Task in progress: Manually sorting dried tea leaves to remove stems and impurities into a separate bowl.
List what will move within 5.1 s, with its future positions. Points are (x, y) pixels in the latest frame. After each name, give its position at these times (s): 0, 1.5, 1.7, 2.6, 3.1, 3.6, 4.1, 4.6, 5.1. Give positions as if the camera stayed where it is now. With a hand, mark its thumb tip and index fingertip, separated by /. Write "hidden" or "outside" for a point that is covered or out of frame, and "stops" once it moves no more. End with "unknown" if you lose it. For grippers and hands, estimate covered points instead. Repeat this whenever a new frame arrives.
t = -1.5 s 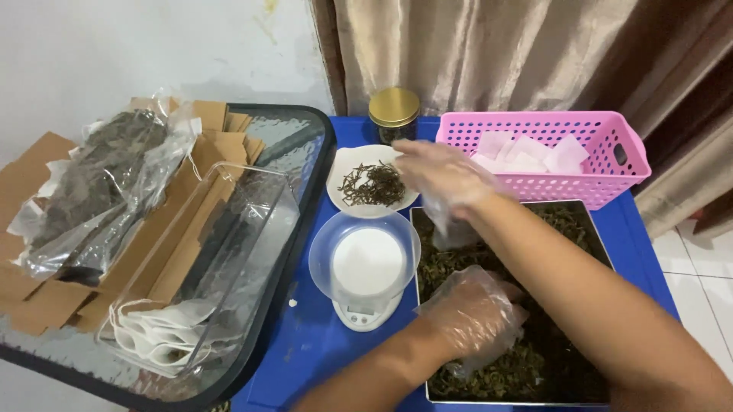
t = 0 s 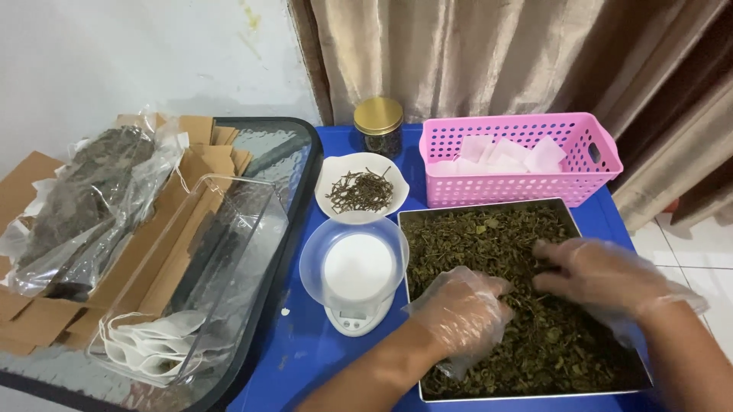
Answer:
left hand: (457, 375)/(494, 329) (468, 274)/(451, 283) (470, 336)/(482, 287) (469, 350)/(485, 276) (470, 370)/(475, 300) (466, 362)/(471, 311) (465, 370)/(480, 305) (485, 271)/(468, 243) (479, 354)/(459, 308)
right hand: (533, 282)/(532, 250) (550, 254)/(537, 237) (545, 255)/(534, 234) (533, 292)/(517, 278) (557, 249)/(539, 232) (541, 250)/(534, 243) (517, 297)/(507, 298) (526, 266)/(511, 256) (535, 268)/(525, 257)

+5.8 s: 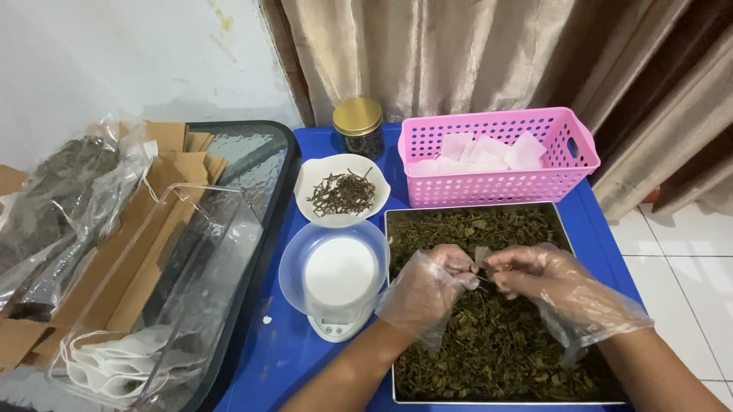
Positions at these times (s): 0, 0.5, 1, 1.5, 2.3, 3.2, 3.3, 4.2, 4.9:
small dried tea stem: (482, 275) (485, 278) (488, 281) (487, 251) hidden hidden hidden hidden hidden
left hand: (473, 274)/(473, 265) (479, 283)/(478, 279) (472, 284)/(488, 275) (454, 337)/(461, 298) (445, 354)/(449, 302) (448, 347)/(460, 304) (449, 342)/(461, 304) (473, 286)/(477, 255) (458, 269)/(457, 254)
right hand: (501, 280)/(487, 265) (492, 275)/(479, 279) (492, 277)/(482, 270) (491, 248)/(485, 241) (341, 169)/(328, 158) (541, 250)/(517, 241) (528, 240)/(507, 228) (477, 286)/(460, 258) (477, 243)/(465, 237)

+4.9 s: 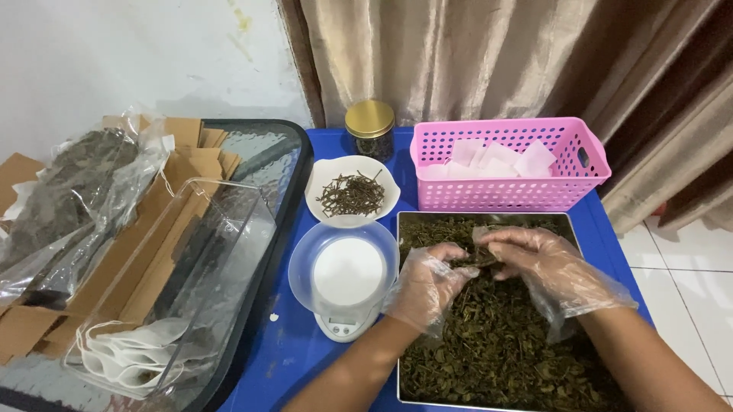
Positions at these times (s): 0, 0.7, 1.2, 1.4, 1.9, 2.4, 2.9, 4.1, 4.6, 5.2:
pinch of dried tea leaves and stems: (476, 259) (471, 262) (465, 266) (469, 262) (480, 260) (481, 258) (468, 270) (484, 260) (487, 239) hidden
left hand: (470, 274)/(469, 258) (480, 275)/(474, 255) (479, 276)/(474, 259) (483, 276)/(474, 251) (479, 272)/(471, 254) (472, 274)/(465, 258) (482, 279)/(474, 269) (469, 341)/(483, 283) (448, 368)/(468, 315) (458, 348)/(474, 319)
right hand: (492, 247)/(480, 241) (486, 264)/(474, 250) (469, 278)/(464, 256) (482, 267)/(478, 254) (494, 248)/(493, 243) (492, 256)/(481, 245) (474, 273)/(465, 262) (486, 254)/(481, 249) (489, 230)/(483, 229) (343, 139)/(341, 126)

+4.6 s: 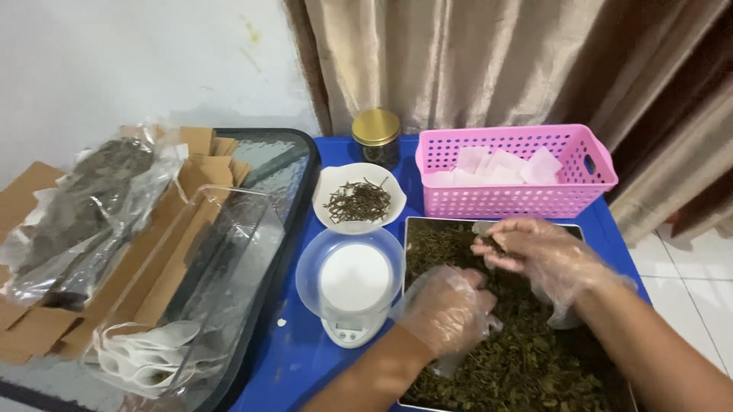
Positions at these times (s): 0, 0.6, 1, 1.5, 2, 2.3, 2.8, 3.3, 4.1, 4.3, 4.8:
clump of dried tea leaves and stems: hidden hidden hidden (492, 293) (493, 274) (489, 273) (490, 271) (489, 288) (486, 274) (492, 278) (493, 274)
left hand: (454, 372)/(473, 319) (463, 352)/(479, 323) (490, 337)/(475, 307) (479, 282)/(475, 288) (488, 292)/(482, 272) (491, 291)/(485, 257) (477, 282)/(475, 267) (489, 307)/(479, 274) (498, 285)/(492, 250) (510, 302)/(505, 253) (484, 283)/(495, 263)
right hand: (494, 235)/(487, 233) (350, 146)/(348, 134) (467, 250)/(461, 238) (504, 320)/(491, 297) (512, 281)/(501, 263) (513, 280)/(498, 259) (507, 276)/(492, 258) (489, 311)/(478, 275) (502, 280)/(497, 274) (504, 277)/(502, 269) (509, 273)/(499, 266)

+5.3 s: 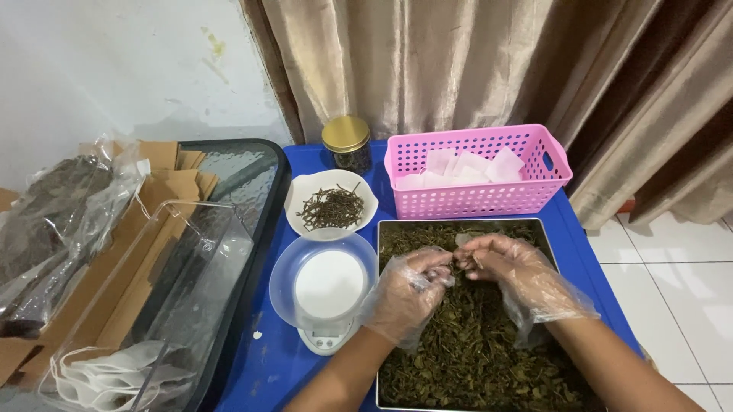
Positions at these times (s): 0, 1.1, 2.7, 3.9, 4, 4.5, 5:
clump of dried tea leaves and stems: (462, 263) (473, 254) hidden hidden hidden hidden hidden
dried tea sprig with stems: hidden hidden hidden hidden hidden (452, 253) (449, 272)
left hand: (447, 279)/(455, 257) (456, 310)/(454, 276) (429, 376)/(444, 306) (419, 370)/(454, 294) (422, 374)/(448, 304) (455, 326)/(443, 283) (453, 275)/(457, 261)
right hand: (477, 255)/(463, 247) (474, 257)/(473, 245) (508, 325)/(493, 323) (459, 259)/(443, 244) (447, 272)/(437, 246) (459, 264)/(451, 263) (457, 275)/(451, 267)

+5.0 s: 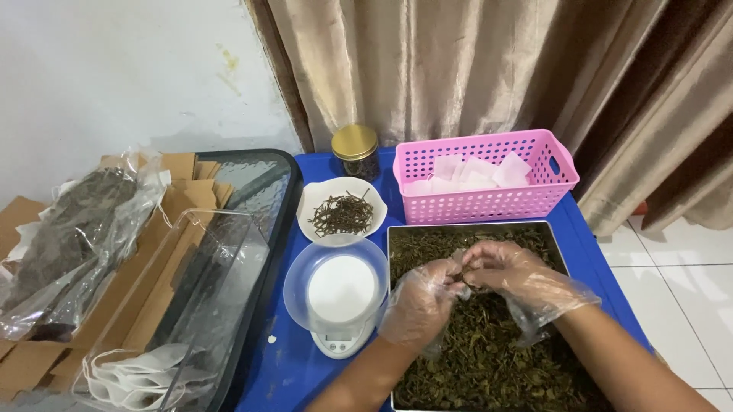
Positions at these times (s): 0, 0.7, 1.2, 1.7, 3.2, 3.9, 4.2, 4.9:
left hand: (462, 278)/(466, 264) (446, 279)/(467, 258) (453, 281)/(464, 252) (471, 280)/(466, 261) (460, 275)/(456, 271) (466, 274)/(453, 253) (454, 272)/(454, 263) (453, 267)/(455, 264)
right hand: (466, 277)/(461, 269) (469, 269)/(455, 266) (468, 287)/(449, 261) (464, 285)/(448, 265) (468, 263)/(460, 263) stops

